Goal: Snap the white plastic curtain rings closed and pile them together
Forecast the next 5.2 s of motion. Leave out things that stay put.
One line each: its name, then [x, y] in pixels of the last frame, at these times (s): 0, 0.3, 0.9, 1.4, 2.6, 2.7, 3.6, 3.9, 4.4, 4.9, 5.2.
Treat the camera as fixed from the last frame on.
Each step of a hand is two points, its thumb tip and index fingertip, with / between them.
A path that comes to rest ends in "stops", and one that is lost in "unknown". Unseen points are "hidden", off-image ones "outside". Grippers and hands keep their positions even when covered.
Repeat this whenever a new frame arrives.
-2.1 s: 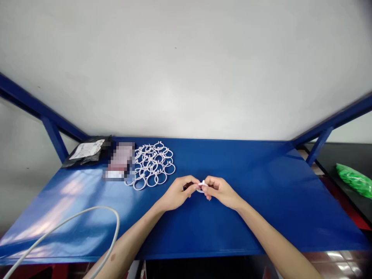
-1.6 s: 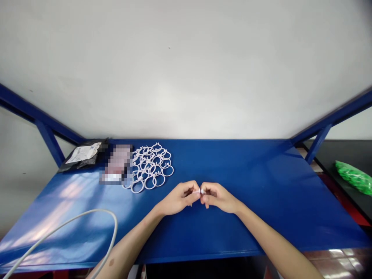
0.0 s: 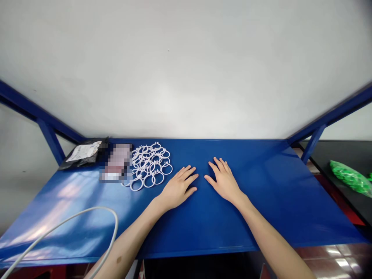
white plastic curtain ring: [167, 170] [167, 170] [167, 170] [167, 170] [191, 179] [192, 179] [194, 183] [197, 184] [198, 183] stops
right hand: [206, 175]/[209, 162] [206, 174]/[209, 162] [206, 175]/[209, 162] [206, 175]/[208, 162] [206, 175]/[205, 166] [206, 176]/[205, 167] [196, 184]/[196, 186] [198, 183]/[197, 184] [198, 181]/[194, 183] [198, 180]/[196, 179] [198, 182]/[196, 183]

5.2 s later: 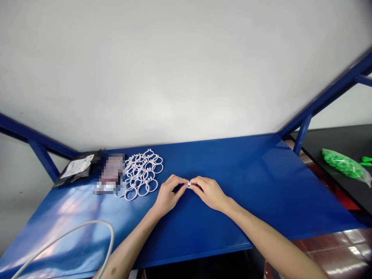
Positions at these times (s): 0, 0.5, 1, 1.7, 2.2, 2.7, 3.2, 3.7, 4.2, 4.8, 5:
white plastic curtain ring: [189, 184] [189, 186] [190, 188] [206, 170] stops
white plastic curtain ring: [158, 168] [158, 168] [158, 168] [155, 169] [192, 182] [190, 186] [190, 187] [190, 192] [191, 188] [199, 175] [206, 171]
left hand: [186, 185]/[188, 183] [187, 186]/[188, 185] [188, 191]/[191, 191] [159, 168]/[159, 167] [194, 192]/[196, 193] [187, 184]/[189, 182] [188, 186]/[189, 185] [189, 188]/[192, 185] [189, 188]/[192, 187] [176, 173]/[178, 167] [164, 169]/[162, 162]
right hand: [190, 185]/[189, 186] [190, 188]/[188, 188] [191, 189]/[190, 192] [210, 166]/[209, 162] [194, 180]/[191, 182] [192, 183]/[188, 184] [192, 185]/[189, 187] [192, 186]/[190, 192] [191, 187]/[190, 191] [199, 174]/[199, 175] [207, 166]/[207, 166]

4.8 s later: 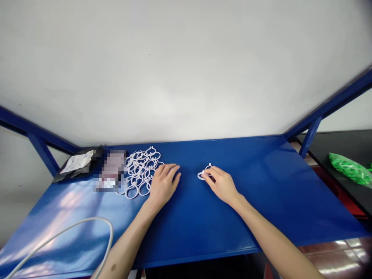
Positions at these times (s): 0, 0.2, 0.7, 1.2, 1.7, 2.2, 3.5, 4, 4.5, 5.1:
white plastic curtain ring: [203, 175] [210, 171] [212, 173] [214, 176] stops
white plastic curtain ring: [160, 166] [161, 167] [182, 173] [195, 181] [193, 183] [193, 189] [193, 189] [207, 177] hidden hidden
white plastic curtain ring: hidden hidden hidden hidden hidden [154, 184] [154, 184] [166, 182] [178, 180] [186, 182]
white plastic curtain ring: hidden hidden hidden hidden hidden hidden [153, 174] [162, 173] [167, 172] [165, 172]
left hand: [179, 172]/[181, 166] [166, 167]/[165, 160] [182, 180]/[184, 180] [187, 183]/[189, 177] [189, 184]/[192, 183] [190, 185]/[191, 185] [192, 187]/[193, 187] [177, 178]/[179, 173] [177, 177]/[182, 173] [186, 182]/[184, 176]
right hand: [203, 174]/[202, 175] [211, 166]/[211, 166] [200, 178]/[198, 175] [195, 183]/[192, 184] [195, 184]/[191, 181] [194, 186]/[190, 186] [193, 185]/[192, 188] [207, 171]/[205, 168] [196, 182]/[194, 179] [194, 184]/[194, 181]

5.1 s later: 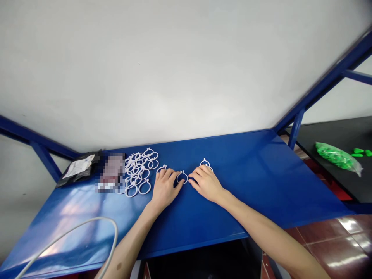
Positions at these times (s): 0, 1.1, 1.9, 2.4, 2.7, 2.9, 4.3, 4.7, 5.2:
white plastic curtain ring: [182, 178] [186, 179] [187, 184] [196, 171] [200, 172] [199, 174] [199, 174] hidden hidden
white plastic curtain ring: [162, 170] [161, 171] [161, 171] [163, 171] [173, 175] [186, 181] [186, 187] [186, 185] [204, 168]
left hand: [182, 179]/[180, 173] [185, 179]/[185, 179] [186, 187]/[189, 188] [170, 171]/[168, 163] [176, 176]/[180, 172] [185, 183]/[190, 179] [188, 184]/[186, 187] [183, 183]/[185, 181] [163, 172]/[163, 166]
right hand: [189, 180]/[189, 177] [188, 178]/[188, 178] [188, 185]/[187, 189] [195, 170]/[194, 173] [203, 163]/[201, 161] [194, 174]/[191, 172] [188, 185]/[187, 188] [187, 181]/[187, 180] [204, 162]/[203, 160]

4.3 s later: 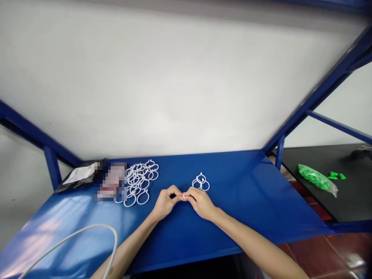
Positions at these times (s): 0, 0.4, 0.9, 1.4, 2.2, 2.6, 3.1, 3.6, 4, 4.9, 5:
white plastic curtain ring: [184, 197] [183, 195] [200, 180] hidden hidden hidden hidden hidden hidden hidden hidden
white plastic curtain ring: hidden hidden hidden [167, 183] [180, 198] [180, 196] [181, 196] [181, 199] [181, 197] [187, 188] [196, 182]
left hand: [185, 195]/[183, 198] [180, 194]/[182, 193] [162, 183]/[162, 178] [167, 188]/[171, 185] [177, 193]/[179, 190] [180, 194]/[181, 192] [181, 196]/[181, 195] [181, 199]/[180, 200] [181, 198]/[180, 198] [179, 193]/[178, 188] [176, 191]/[175, 184]
right hand: [185, 196]/[183, 199] [185, 192]/[184, 192] [200, 176]/[199, 174] [189, 188]/[186, 183] [181, 196]/[183, 197] [182, 195]/[182, 194] [183, 197]/[179, 198] [183, 199]/[180, 200] [183, 198]/[180, 199] [187, 191]/[186, 190] [194, 183]/[193, 183]

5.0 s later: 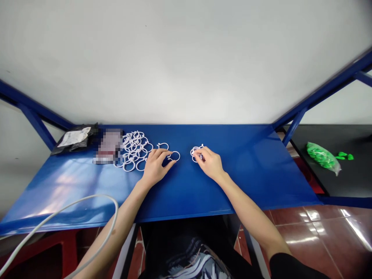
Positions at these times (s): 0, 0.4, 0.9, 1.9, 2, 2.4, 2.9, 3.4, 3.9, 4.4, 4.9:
white plastic curtain ring: [174, 156] [180, 160] [181, 161] [182, 166] [182, 166] [182, 166] [199, 152] hidden hidden hidden hidden
white plastic curtain ring: [163, 146] [163, 146] [163, 146] [163, 146] [163, 146] [163, 146] [163, 148] [188, 164] [183, 166] [182, 164] [184, 160]
left hand: [176, 160]/[174, 154] [176, 163]/[178, 161] [178, 163]/[179, 159] [181, 166]/[182, 165] [181, 167]/[182, 167] [182, 168]/[183, 167] [163, 153]/[164, 152] [182, 170]/[187, 168] [181, 164]/[181, 162] [182, 165]/[184, 164] [179, 161]/[182, 158]
right hand: [194, 154]/[193, 154] [187, 162]/[186, 157] [185, 164]/[183, 163] [183, 166]/[181, 167] [183, 166]/[181, 168] [183, 167]/[181, 168] [197, 151]/[198, 151] [188, 160]/[185, 158] [184, 164]/[183, 165] [184, 165]/[182, 166] [185, 163]/[184, 162]

